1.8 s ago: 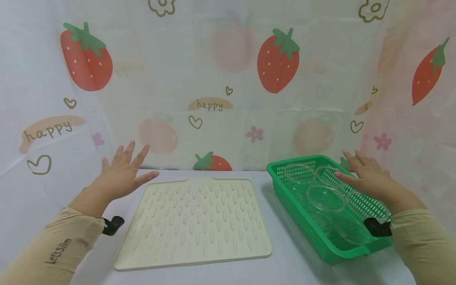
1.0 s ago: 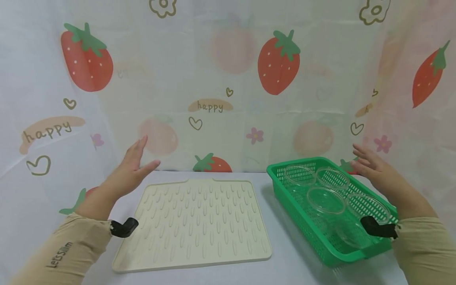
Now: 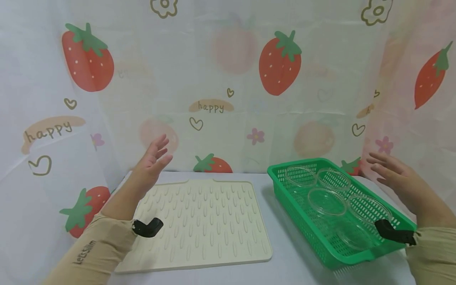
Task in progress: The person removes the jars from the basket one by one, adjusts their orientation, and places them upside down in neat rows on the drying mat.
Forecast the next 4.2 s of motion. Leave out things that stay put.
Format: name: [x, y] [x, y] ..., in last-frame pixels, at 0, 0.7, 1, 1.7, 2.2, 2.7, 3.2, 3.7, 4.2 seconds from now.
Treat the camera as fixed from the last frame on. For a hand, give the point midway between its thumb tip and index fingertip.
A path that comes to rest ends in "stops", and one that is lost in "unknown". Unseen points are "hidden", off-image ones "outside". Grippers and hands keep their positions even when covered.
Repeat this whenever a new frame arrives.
left hand: [172, 146] [213, 150] [231, 158] [262, 177] [268, 183] [268, 185] [267, 184] [266, 185] [264, 187]
right hand: [357, 159] [361, 170] [361, 173] [362, 181] [363, 187] [362, 198] [360, 206] [356, 203] [354, 207]

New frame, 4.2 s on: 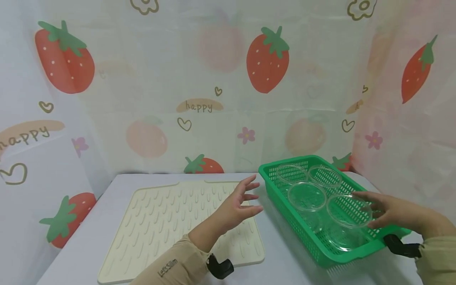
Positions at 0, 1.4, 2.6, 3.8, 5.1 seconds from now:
clear plastic jar: [346, 222] [343, 225] [345, 221] [363, 200] [317, 165]
left hand: [254, 187] [256, 188] [257, 189] [254, 188] [239, 181]
right hand: [346, 204] [338, 206] [338, 203] [357, 181] [323, 154]

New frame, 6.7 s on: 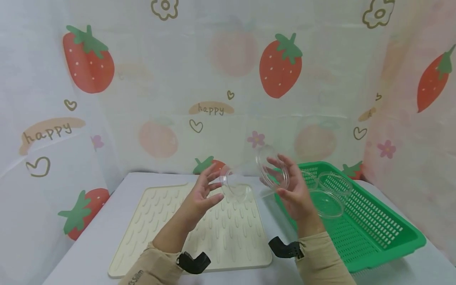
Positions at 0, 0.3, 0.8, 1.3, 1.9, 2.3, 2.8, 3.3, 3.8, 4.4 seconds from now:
clear plastic jar: [253, 173] [249, 176] [245, 182] [243, 181] [239, 181] [240, 186] [237, 191] [235, 195] [234, 204] [234, 211]
left hand: [218, 177] [223, 180] [224, 180] [221, 179] [216, 176] [216, 178] [219, 181] [223, 185] [227, 192] [231, 199]
right hand: [271, 169] [268, 171] [263, 173] [263, 173] [260, 174] [265, 169] [257, 171] [246, 179] [236, 193] [233, 202]

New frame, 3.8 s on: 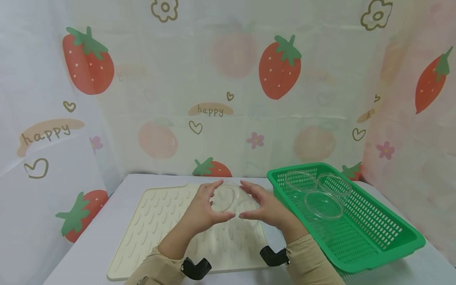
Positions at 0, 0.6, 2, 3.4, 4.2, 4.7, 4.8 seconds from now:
clear plastic jar: [234, 205] [234, 212] [235, 205] [196, 181] [178, 188] stops
left hand: [226, 193] [231, 200] [218, 192] [168, 187] [164, 188] unknown
right hand: [236, 194] [232, 204] [238, 192] [198, 176] [184, 178] stops

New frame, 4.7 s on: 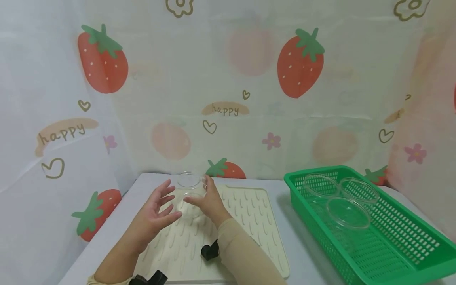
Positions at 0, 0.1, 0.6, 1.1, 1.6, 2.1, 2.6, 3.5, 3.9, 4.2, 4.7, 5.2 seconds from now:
right hand: [194, 182] [194, 182] [200, 180] [207, 174] [226, 167] [247, 173] [257, 183] [295, 167] [325, 168] [344, 175] [353, 182] [351, 186]

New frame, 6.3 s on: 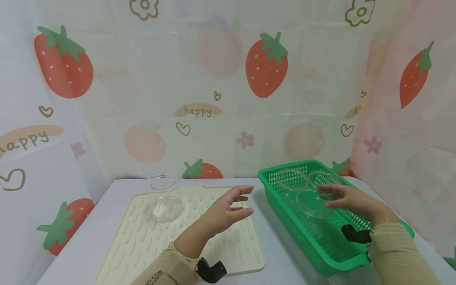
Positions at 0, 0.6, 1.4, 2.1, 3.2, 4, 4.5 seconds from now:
clear plastic jar: [312, 215] [311, 217] [310, 218] [310, 217] [310, 215] [314, 207] [321, 200]
right hand: [311, 192] [311, 197] [310, 200] [308, 199] [309, 197] [311, 190] [317, 184]

